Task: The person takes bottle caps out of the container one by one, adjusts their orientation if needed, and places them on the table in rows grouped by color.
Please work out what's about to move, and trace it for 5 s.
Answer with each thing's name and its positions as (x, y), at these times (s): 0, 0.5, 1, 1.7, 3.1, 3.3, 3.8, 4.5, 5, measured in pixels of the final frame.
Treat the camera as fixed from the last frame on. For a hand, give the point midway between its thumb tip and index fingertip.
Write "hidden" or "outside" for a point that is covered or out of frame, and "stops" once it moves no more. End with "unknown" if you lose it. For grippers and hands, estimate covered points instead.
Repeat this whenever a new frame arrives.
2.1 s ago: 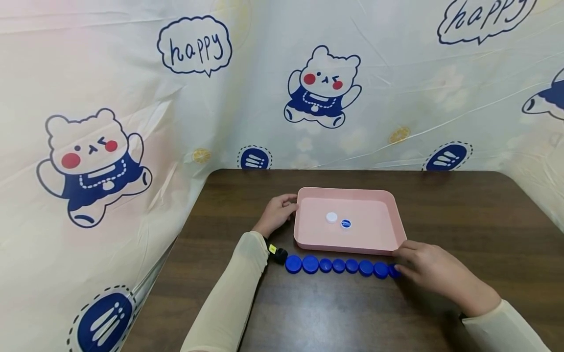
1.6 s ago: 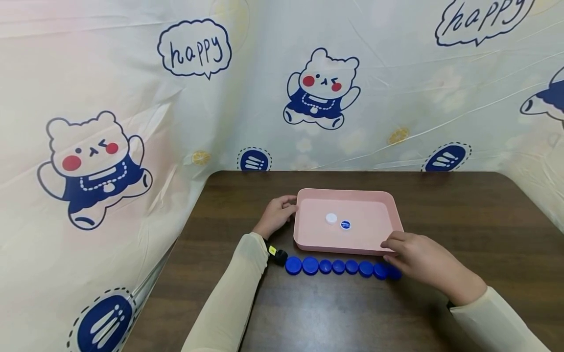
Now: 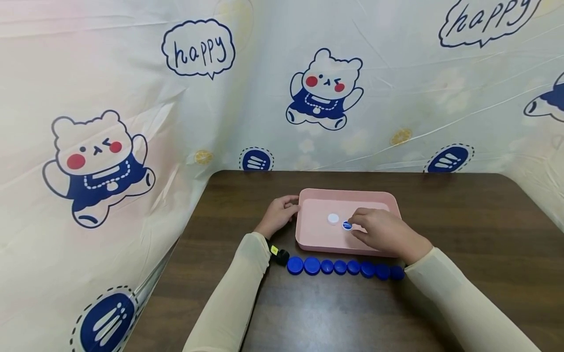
white bottle cap with blue label: (347, 226) (347, 226) (347, 226) (347, 227) (347, 228) (347, 228) (343, 229) (332, 239) (325, 248)
right hand: (343, 230) (339, 226) (338, 227) (336, 229) (334, 229) (334, 229) (330, 232) (320, 242) (313, 251)

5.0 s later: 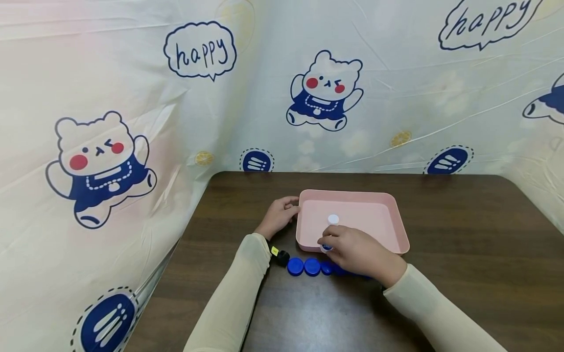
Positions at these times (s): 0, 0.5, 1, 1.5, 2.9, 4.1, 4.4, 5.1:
white bottle cap with blue label: (327, 247) (318, 258) (307, 271) (300, 282) (295, 293) (297, 288) stops
right hand: (314, 250) (305, 260) (295, 273) (288, 284) (284, 296) (320, 220) (325, 219) (326, 223)

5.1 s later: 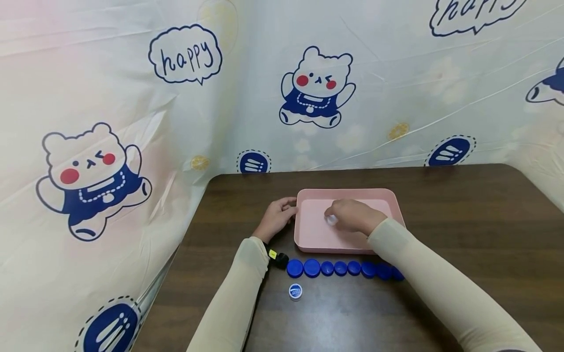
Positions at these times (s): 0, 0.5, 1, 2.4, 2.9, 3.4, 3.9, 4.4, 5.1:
plain white bottle cap: (331, 220) (333, 220) (336, 215) (327, 237) (326, 242) (324, 251) (321, 260) (318, 267) (317, 277)
right hand: (323, 223) (325, 221) (325, 217) (317, 239) (316, 243) (312, 254) (309, 262) (307, 270) (303, 281)

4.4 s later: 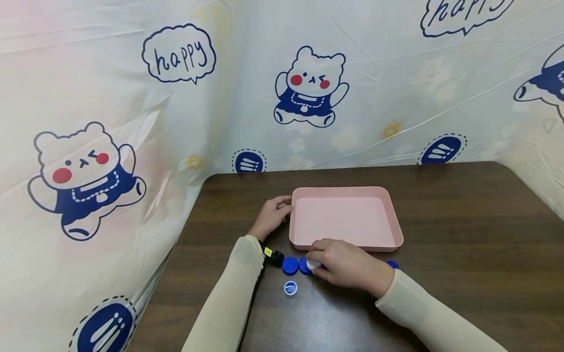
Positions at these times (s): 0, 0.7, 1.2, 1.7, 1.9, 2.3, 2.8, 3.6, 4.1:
plain white bottle cap: (313, 264) (311, 274) (308, 282) (307, 287) (307, 288) stops
right hand: (301, 267) (297, 278) (295, 285) (294, 291) (294, 293) stops

